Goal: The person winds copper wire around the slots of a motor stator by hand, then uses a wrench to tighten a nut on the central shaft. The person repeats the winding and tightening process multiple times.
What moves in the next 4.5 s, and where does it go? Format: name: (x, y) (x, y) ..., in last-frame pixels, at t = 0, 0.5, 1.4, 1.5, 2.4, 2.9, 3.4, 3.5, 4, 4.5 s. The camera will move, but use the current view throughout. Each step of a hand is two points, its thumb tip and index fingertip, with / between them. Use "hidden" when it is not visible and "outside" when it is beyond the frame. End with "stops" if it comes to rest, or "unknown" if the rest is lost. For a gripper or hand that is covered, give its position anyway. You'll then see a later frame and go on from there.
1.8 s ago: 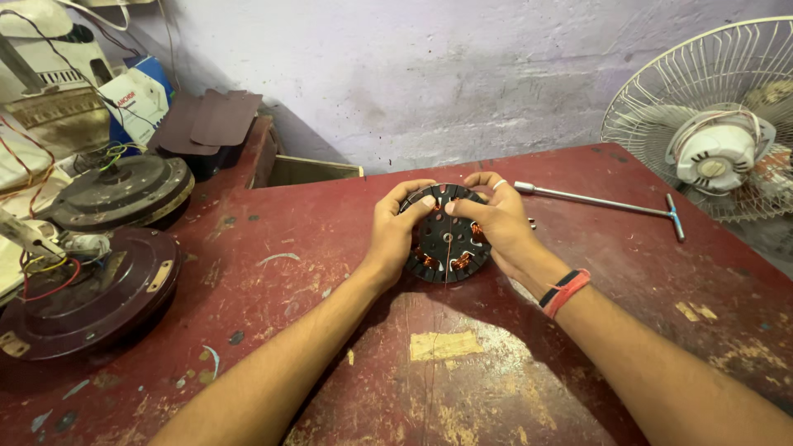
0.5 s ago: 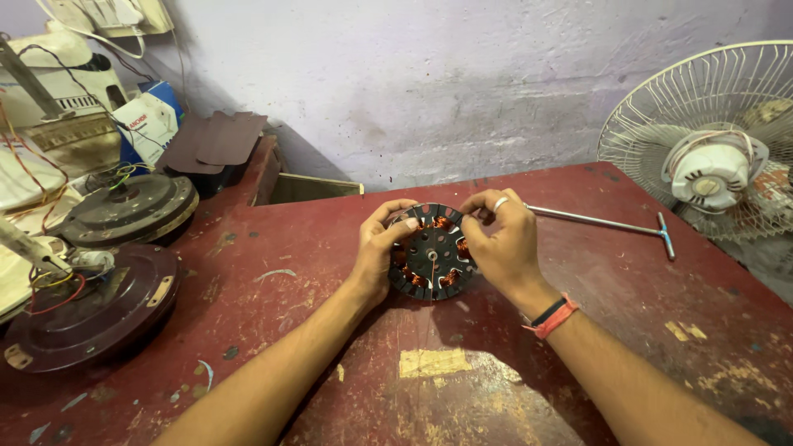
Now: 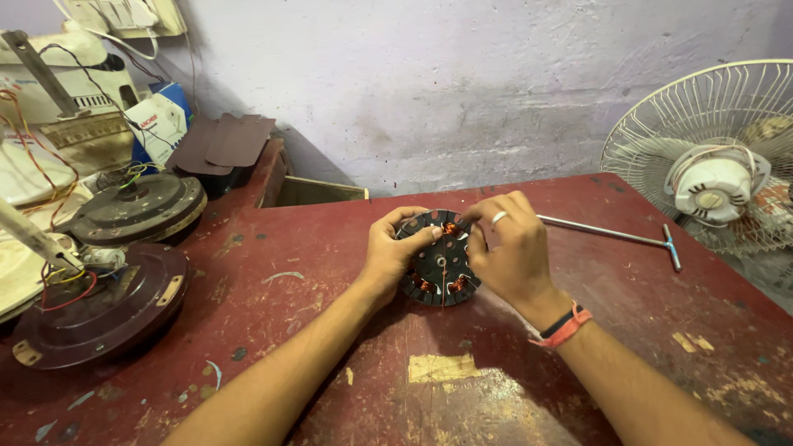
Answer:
thin copper wire strand: (444, 282) (438, 248) (405, 284) (425, 293) (428, 288) (410, 287) (432, 244) (433, 243) (431, 241) (437, 236)
left hand: (438, 231)/(432, 215) (430, 228)/(424, 197) (428, 249)/(433, 236) (425, 248)/(431, 237) (424, 220)/(416, 212) (428, 222)/(421, 219) (423, 223)/(422, 210) (420, 223)/(417, 208) stops
right hand: (478, 225)/(469, 219) (444, 286)/(442, 283) (410, 285)/(399, 276) (429, 259)/(413, 254) (442, 231)/(446, 230) (405, 285)/(417, 289) (439, 240)/(444, 250) (439, 239)/(442, 242) (436, 239)/(436, 220) (443, 234)/(443, 221)

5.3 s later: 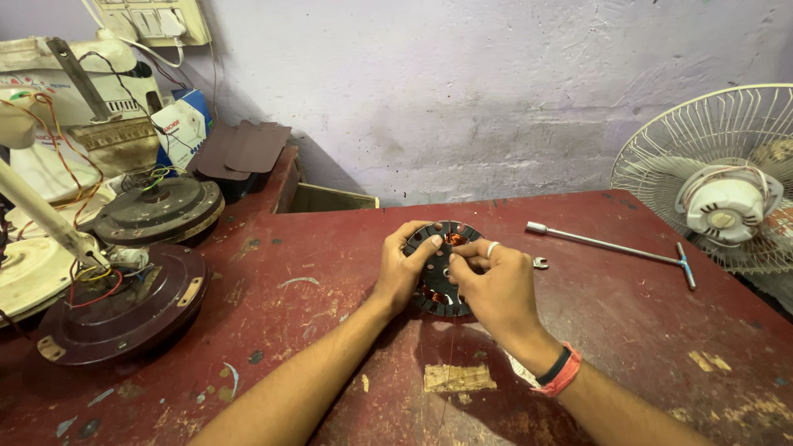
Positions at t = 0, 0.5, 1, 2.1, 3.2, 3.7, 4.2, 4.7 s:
thin copper wire strand: (450, 256) (450, 259) (449, 258) (455, 266) (421, 309) (488, 232) (457, 279) (457, 249)
left hand: (437, 238)/(440, 230) (440, 237)/(444, 228) (440, 237)/(447, 241) (448, 242)/(443, 244) (446, 243)/(442, 246) (439, 239)/(446, 216) (453, 242)/(456, 224) (458, 248)/(451, 217)
right hand: (456, 257)/(452, 254) (453, 254)/(449, 256) (454, 258)/(449, 262) (459, 280)/(459, 282) (389, 365)/(390, 376) (538, 229)/(540, 271) (470, 240)/(485, 213) (469, 242)/(484, 225)

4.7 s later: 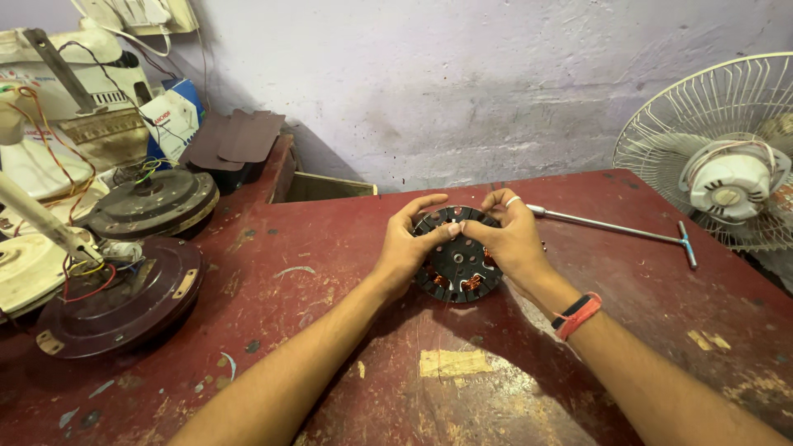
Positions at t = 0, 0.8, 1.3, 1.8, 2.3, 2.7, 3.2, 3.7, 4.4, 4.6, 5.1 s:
thin copper wire strand: (455, 230) (444, 290) (439, 296) (439, 311) (408, 364) (400, 333) (406, 331) (434, 311) (424, 294) (421, 290) (412, 299)
left hand: (455, 229)/(448, 199) (451, 229)/(449, 208) (453, 230)/(450, 211) (450, 229)/(449, 213) (453, 232)/(449, 216) (453, 230)/(451, 216) (453, 231)/(452, 216) (443, 224)/(444, 204) (446, 224)/(450, 204) stops
right hand: (466, 223)/(482, 206) (463, 236)/(458, 225) (460, 240)/(454, 235) (452, 264)/(445, 258) (407, 337)/(409, 340) (385, 404)/(382, 403) (360, 436)/(364, 440) (469, 241)/(460, 228) (457, 243)/(458, 229) (457, 241)/(459, 230) (453, 257)/(459, 248)

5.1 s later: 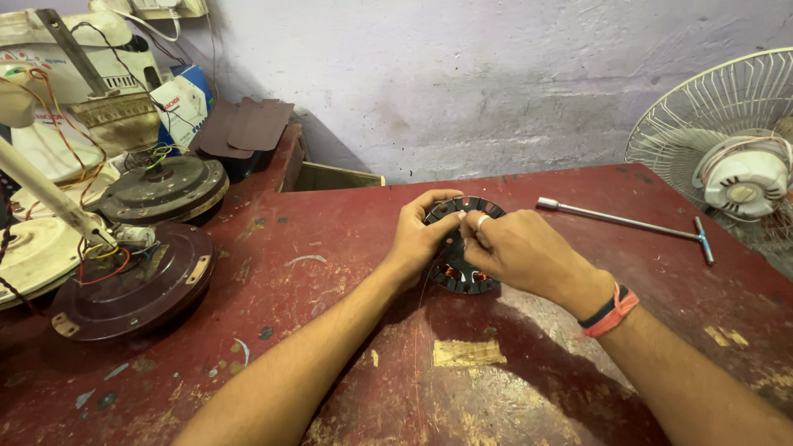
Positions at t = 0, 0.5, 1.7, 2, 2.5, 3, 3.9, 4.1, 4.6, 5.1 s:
thin copper wire strand: (425, 287) (449, 309) (465, 261) (508, 246) (515, 296) (493, 287) (496, 293) (493, 295) (476, 293) (503, 271)
left hand: (462, 214)/(463, 198) (464, 216)/(463, 200) (442, 234)/(476, 222) (457, 235)/(474, 224) (465, 209)/(450, 191) (464, 211)/(464, 186) (461, 207)/(467, 190) (458, 206)/(464, 190) (457, 207)/(461, 191) (460, 207)/(465, 201)
right hand: (467, 246)/(474, 237) (428, 412)/(433, 402) (477, 301)/(489, 308) (496, 211)/(492, 226) (497, 193)/(494, 212) (492, 211)/(477, 213) (474, 221)/(475, 208) (478, 227)/(475, 216) (470, 245)/(460, 241) (500, 207)/(501, 210)

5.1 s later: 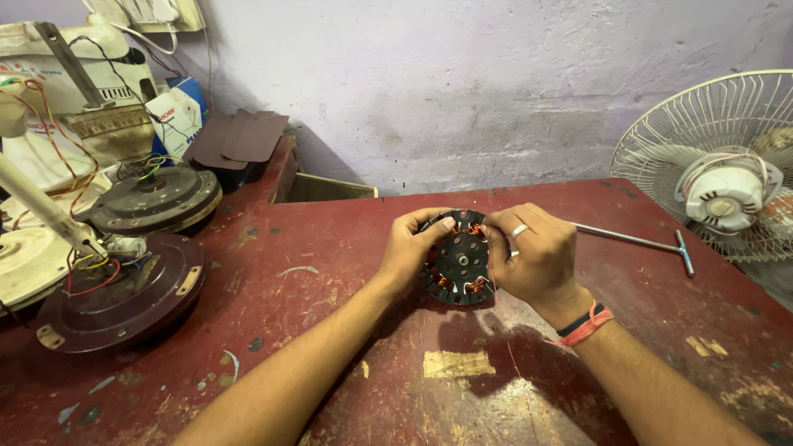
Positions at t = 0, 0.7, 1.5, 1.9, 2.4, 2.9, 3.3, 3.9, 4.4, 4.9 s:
thin copper wire strand: (492, 285) (492, 273) (482, 292) (478, 293) (463, 320) (458, 318) (434, 319) (460, 262) (451, 289) (459, 282)
right hand: (489, 222)/(490, 226) (483, 229)/(491, 234) (462, 233)/(469, 234) (458, 241)/(462, 240) (447, 273)/(452, 272) (446, 271)/(453, 270) (439, 290)/(451, 295) (466, 245)/(455, 237) (472, 225)/(486, 194) (465, 228)/(484, 209)

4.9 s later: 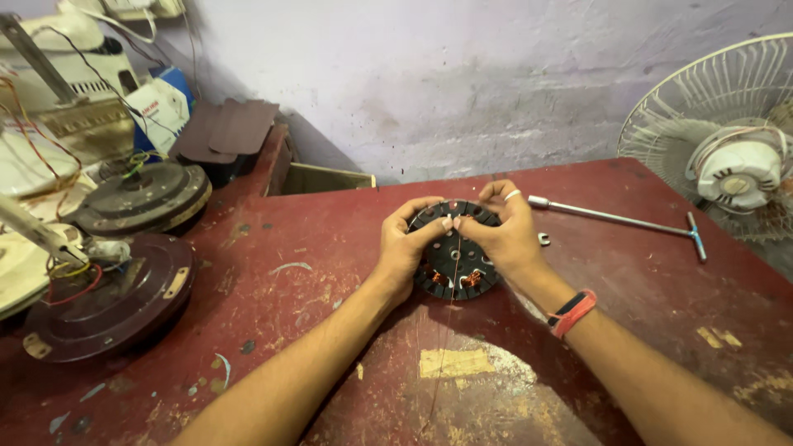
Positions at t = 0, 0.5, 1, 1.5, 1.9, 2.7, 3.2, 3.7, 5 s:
thin copper wire strand: (455, 275) (458, 270) (463, 261) (460, 283) (462, 279) (461, 277) (462, 304) (452, 302) (477, 226)
left hand: (447, 220)/(444, 200) (450, 221)/(447, 209) (449, 214)/(445, 200) (447, 224)/(440, 204) (446, 223)/(437, 211) (423, 218)/(424, 217) (419, 224)/(407, 195) (422, 256)/(457, 225) (444, 246)/(455, 232)
right hand: (460, 219)/(480, 197) (461, 215)/(481, 201) (467, 214)/(484, 194) (462, 221)/(476, 200) (459, 224)/(472, 197) (476, 213)/(488, 195) (449, 256)/(464, 251) (459, 279)/(474, 288) (483, 212)/(488, 224)

